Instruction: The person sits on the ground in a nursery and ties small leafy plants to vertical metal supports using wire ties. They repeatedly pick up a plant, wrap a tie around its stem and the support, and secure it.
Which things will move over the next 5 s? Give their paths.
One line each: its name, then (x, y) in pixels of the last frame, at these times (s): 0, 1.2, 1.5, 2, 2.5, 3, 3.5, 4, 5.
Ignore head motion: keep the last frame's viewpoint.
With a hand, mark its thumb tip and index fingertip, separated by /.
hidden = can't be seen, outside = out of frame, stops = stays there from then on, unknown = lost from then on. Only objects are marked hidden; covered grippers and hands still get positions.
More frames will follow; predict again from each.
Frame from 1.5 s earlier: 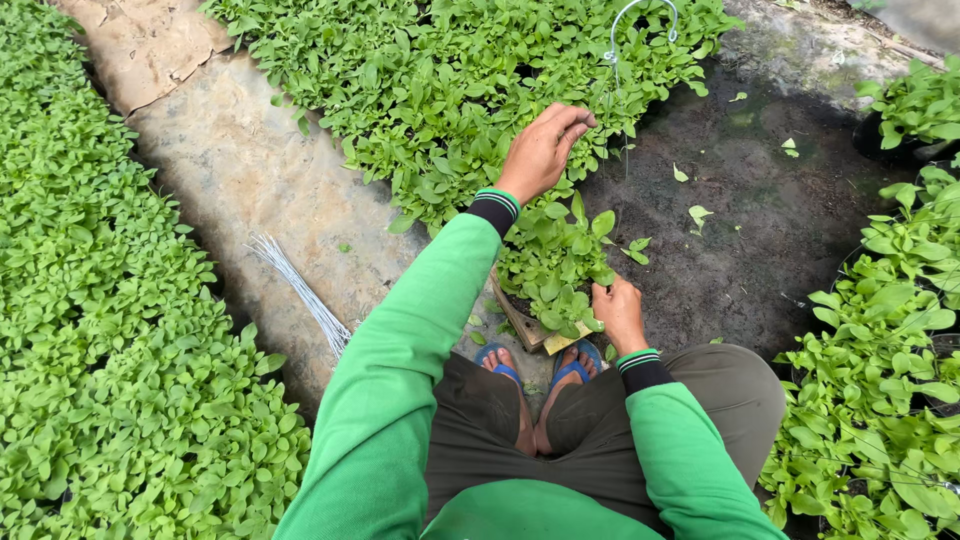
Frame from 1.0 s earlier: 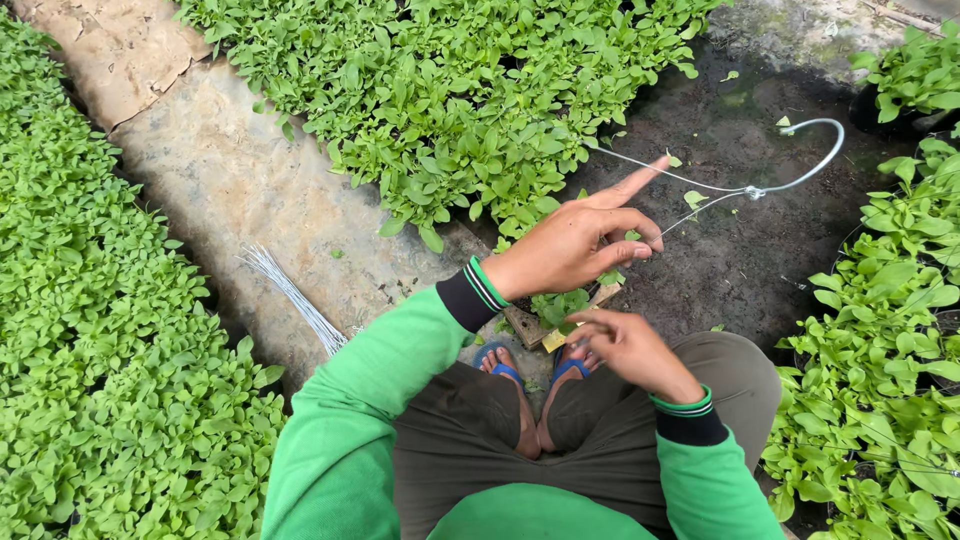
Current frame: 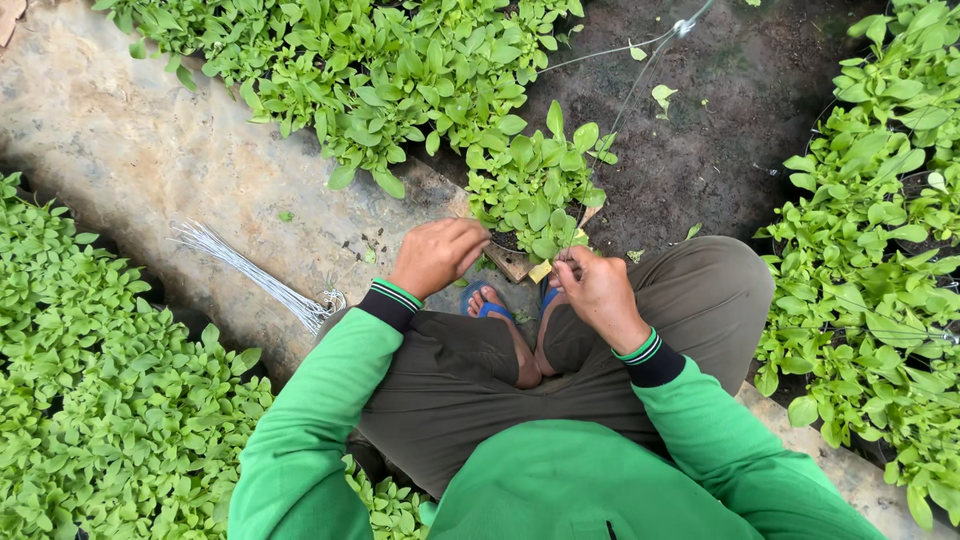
small leafy plant in black pot: (537, 192) (548, 187) (549, 184) (545, 190) (526, 195) (525, 195) (531, 201) (527, 190) (579, 195)
wire pot hanger with hook: (645, 67) (552, 73) (546, 68) (546, 4) (557, 22) (571, 105) (582, 166) outside (640, 96)
left hand: (481, 246)/(483, 234) (531, 201)/(544, 186) (538, 199)/(544, 185) (539, 210)/(546, 197) (560, 237)/(546, 199) (560, 223)/(556, 205) (567, 221)/(575, 189) (584, 227)/(593, 199) (542, 152)/(549, 132)
right hand: (554, 263)/(557, 260) (557, 212)/(557, 186) (555, 211)/(559, 188) (557, 213)/(562, 196) (557, 211)/(558, 194) (541, 204)/(547, 188) (525, 197)/(531, 187) (595, 189)/(605, 205) (619, 230)/(623, 210)

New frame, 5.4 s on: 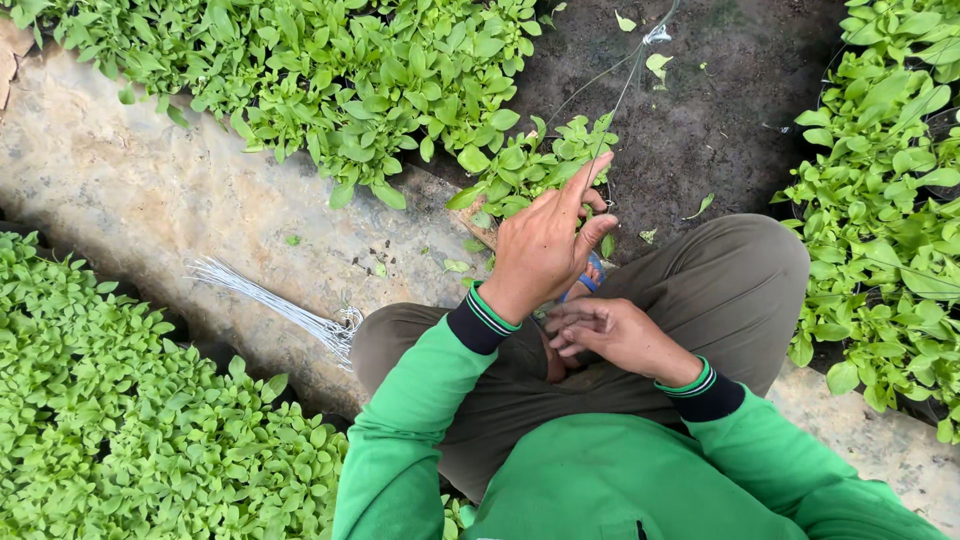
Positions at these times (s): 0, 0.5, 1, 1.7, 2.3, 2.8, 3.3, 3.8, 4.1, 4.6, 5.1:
small leafy plant in black pot: (537, 172) (537, 172) (547, 189) (559, 191) (565, 185) (568, 181) (563, 181) (560, 180) (565, 179) stops
wire pot hanger with hook: (633, 72) (642, 94) (643, 116) (652, 112) (591, 86) (616, 84) (605, 82) (591, 81) (612, 79) (629, 79) (630, 80)
left hand: (619, 223)/(605, 153) (528, 173)/(529, 140) (521, 270)/(519, 257) (510, 235)/(524, 217) (540, 227)/(550, 214) (560, 211)/(572, 178) (563, 214)/(572, 178) (561, 215)/(569, 178) (560, 212)/(567, 182) (563, 210)/(560, 197) (559, 213)/(573, 195)
right hand: (572, 332)/(551, 310) (575, 292)/(568, 282) (596, 280)/(593, 274) (584, 284)/(582, 276) (590, 248)/(587, 241) (584, 233)/(584, 196) (587, 231)/(582, 192) (586, 225)/(574, 183) (585, 225)/(584, 191) stops

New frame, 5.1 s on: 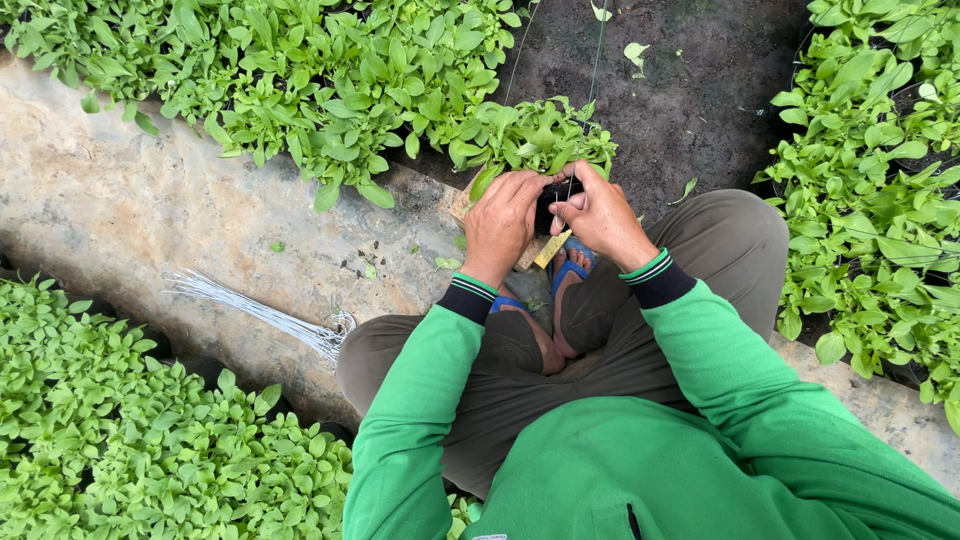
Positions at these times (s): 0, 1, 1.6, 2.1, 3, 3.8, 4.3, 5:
small leafy plant in black pot: (543, 159) (539, 142) (543, 129) (539, 139) (563, 162) (653, 58) hidden hidden
wire pot hanger with hook: (595, 60) outside outside outside outside outside hidden hidden
left hand: (534, 197)/(546, 178) (559, 200)/(552, 166) (553, 176)/(553, 159) (557, 183)/(566, 145) (602, 216)/(630, 159) (339, 248)/(309, 220) unknown
right hand: (553, 207)/(560, 181) (554, 175)/(552, 155) (561, 168)/(575, 165) (576, 196)/(573, 177) (607, 196)/(638, 182) (713, 59)/(696, 66) unknown

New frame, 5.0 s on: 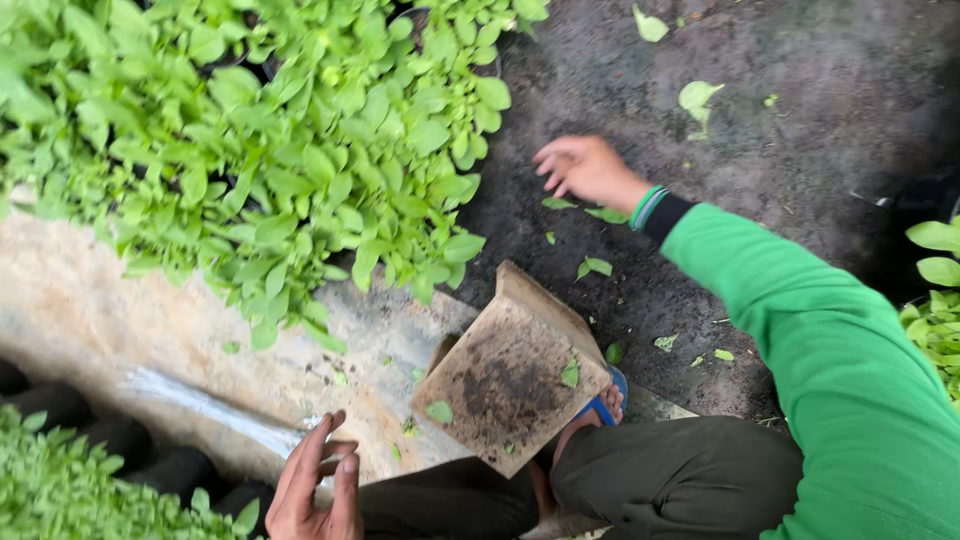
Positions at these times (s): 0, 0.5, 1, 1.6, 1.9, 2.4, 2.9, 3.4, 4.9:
broad-leaved plant in black pot: (408, 202) (405, 213) (401, 222) (452, 361) (504, 421) outside (542, 516) (520, 534) (499, 534)
left hand: (349, 455)/(326, 421) (372, 497)/(348, 459) (358, 512)/(344, 475) (388, 416)/(392, 360) (432, 390)/(419, 338) (552, 424)/(542, 416) (553, 388)/(537, 355) (514, 413)/(505, 393) (538, 424)/(536, 394)
right hand: (560, 155)/(547, 154) (464, 198)/(454, 198) (455, 201)/(458, 205) (545, 320)/(555, 335) (545, 361)/(541, 355) (600, 420)/(573, 407) (582, 388)/(584, 375) (562, 400)/(545, 389) (709, 349)/(688, 332)

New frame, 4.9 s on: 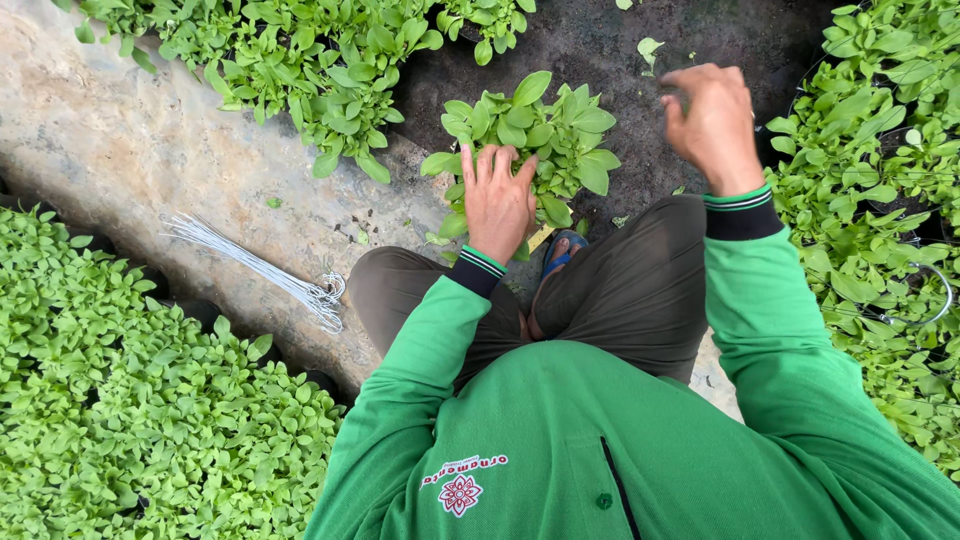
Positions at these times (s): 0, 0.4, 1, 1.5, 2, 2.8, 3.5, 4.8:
broad-leaved plant in black pot: (525, 150) (508, 144) (505, 149) (502, 149) (504, 149) (524, 149) (508, 147) (512, 145)
left hand: (528, 194)/(534, 161) (544, 213)/(554, 179) (548, 220)/(554, 182) (551, 222)/(556, 181) (555, 224)/(556, 182) stops
right hand: (663, 100)/(651, 89) (575, 156)/(556, 134) (557, 153)/(547, 138) (558, 155)/(552, 140) (557, 158)/(560, 148) (619, 154)/(608, 149) (553, 163)/(550, 149) (593, 143)/(597, 143)

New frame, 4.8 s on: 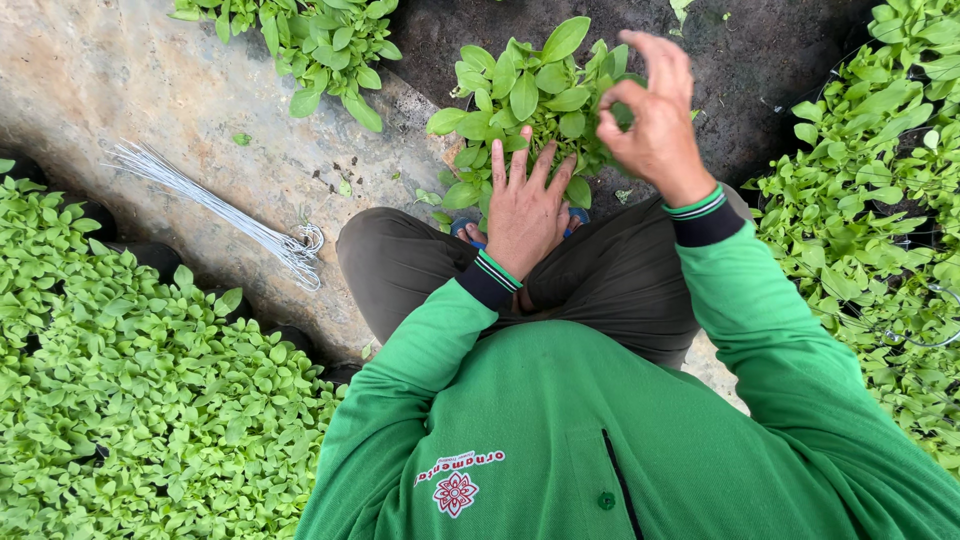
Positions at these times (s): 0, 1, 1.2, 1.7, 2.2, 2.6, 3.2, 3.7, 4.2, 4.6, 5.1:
broad-leaved plant in black pot: (525, 111) (537, 117) (538, 119) (548, 115) (536, 114) (540, 115) (543, 115) (532, 116) (553, 114) (556, 118) (561, 118)
left hand: (564, 209)/(570, 157) (573, 209)/(574, 162) (574, 196)/(566, 162) (576, 196)/(568, 173) (578, 202)/(578, 158) (577, 204)/(578, 163) (592, 199)/(597, 148) (592, 203)/(597, 155) (571, 159)/(587, 109) (570, 155)/(581, 93) (591, 140)/(601, 96)
right hand: (613, 117)/(618, 118) (582, 149)/(591, 143) (600, 144)/(607, 138) (626, 147)/(624, 135) (591, 151)/(596, 136) (617, 160)/(619, 150) (625, 155)/(627, 146) (598, 146)/(599, 132) (690, 96)/(685, 65) (627, 148)/(613, 103) (633, 130)/(631, 104)

